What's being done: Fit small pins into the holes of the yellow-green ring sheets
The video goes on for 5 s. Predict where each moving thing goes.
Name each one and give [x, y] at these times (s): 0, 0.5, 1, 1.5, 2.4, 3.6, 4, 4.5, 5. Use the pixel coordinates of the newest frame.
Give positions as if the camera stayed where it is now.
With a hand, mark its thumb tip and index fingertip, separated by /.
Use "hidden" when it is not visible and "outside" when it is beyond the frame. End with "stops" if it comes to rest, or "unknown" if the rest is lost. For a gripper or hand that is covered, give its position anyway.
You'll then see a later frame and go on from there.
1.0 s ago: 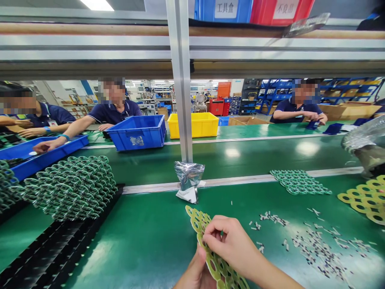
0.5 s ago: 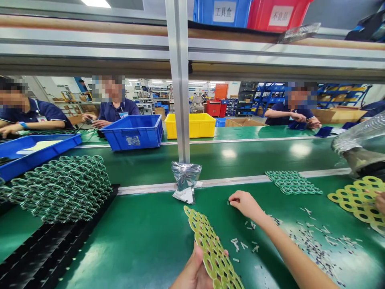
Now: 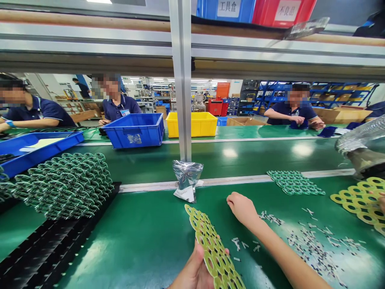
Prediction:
yellow-green ring sheet: [213, 246] [207, 241] [203, 238] [202, 240] [202, 241] [201, 241] [201, 240] [205, 241] [206, 240]
left hand: [198, 246]/[220, 240] [184, 234]/[214, 229] [185, 231]/[212, 232] [187, 233]/[210, 251] [188, 234]/[216, 234] [190, 234]/[216, 231] [192, 232]/[212, 227] stops
right hand: [231, 201]/[229, 208] [223, 197]/[218, 197] [200, 238]/[203, 241] [198, 239]/[200, 236] [199, 239]/[199, 237] [204, 240]/[203, 251] [203, 241]/[203, 254] [246, 210]/[244, 214] [257, 227]/[254, 231]

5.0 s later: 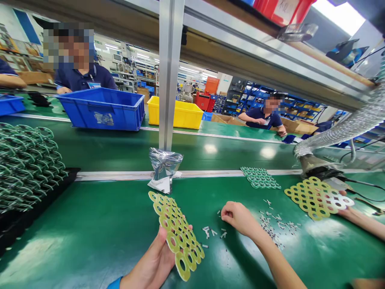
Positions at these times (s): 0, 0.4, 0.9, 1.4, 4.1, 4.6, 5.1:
yellow-green ring sheet: [176, 233] [177, 234] [172, 233] [167, 229] hidden hidden [174, 222]
left hand: [164, 225]/[183, 217] [162, 229]/[186, 222] [158, 226]/[184, 221] [155, 225]/[180, 218] unknown
right hand: [226, 217]/[223, 221] [213, 216]/[211, 214] [186, 236]/[179, 244] [186, 248]/[179, 243] unknown

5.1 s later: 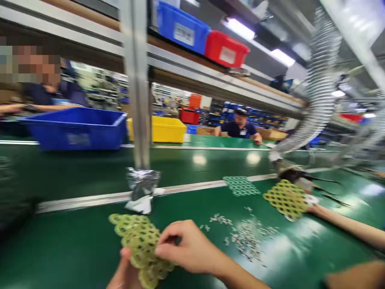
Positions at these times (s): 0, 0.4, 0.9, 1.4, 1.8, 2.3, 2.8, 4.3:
yellow-green ring sheet: [144, 245] [139, 250] [137, 251] [137, 251] [141, 249] [135, 250] [137, 249] hidden
left hand: [133, 240]/[159, 235] [124, 248]/[152, 238] [123, 250]/[152, 240] [124, 249]/[150, 241] [123, 247]/[151, 238] stops
right hand: [152, 255]/[151, 258] [147, 262]/[148, 274] [148, 270]/[149, 282] [148, 270]/[148, 284] [153, 254]/[151, 262] [147, 271]/[146, 281] [149, 266]/[149, 274] outside

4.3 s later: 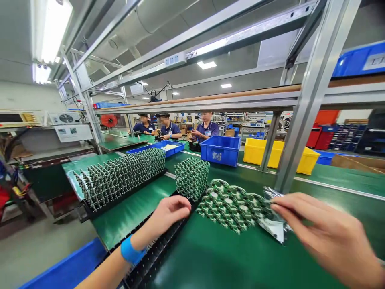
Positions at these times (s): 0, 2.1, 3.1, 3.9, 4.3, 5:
yellow-green ring sheet: [232, 206] hidden [191, 176] [188, 179] stops

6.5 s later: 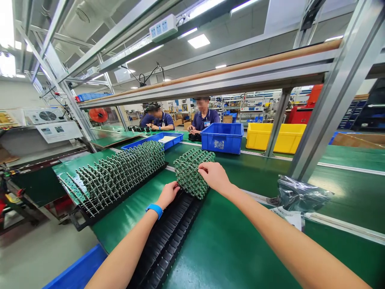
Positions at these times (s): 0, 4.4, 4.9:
right hand: [200, 170]/[197, 172] outside unknown

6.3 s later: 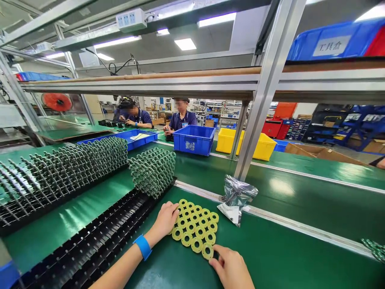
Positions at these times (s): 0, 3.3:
yellow-green ring sheet: [195, 227] [214, 223]
left hand: [181, 210]/[179, 207] [227, 273]/outside
right hand: [215, 258]/[210, 251] [296, 270]/[287, 264]

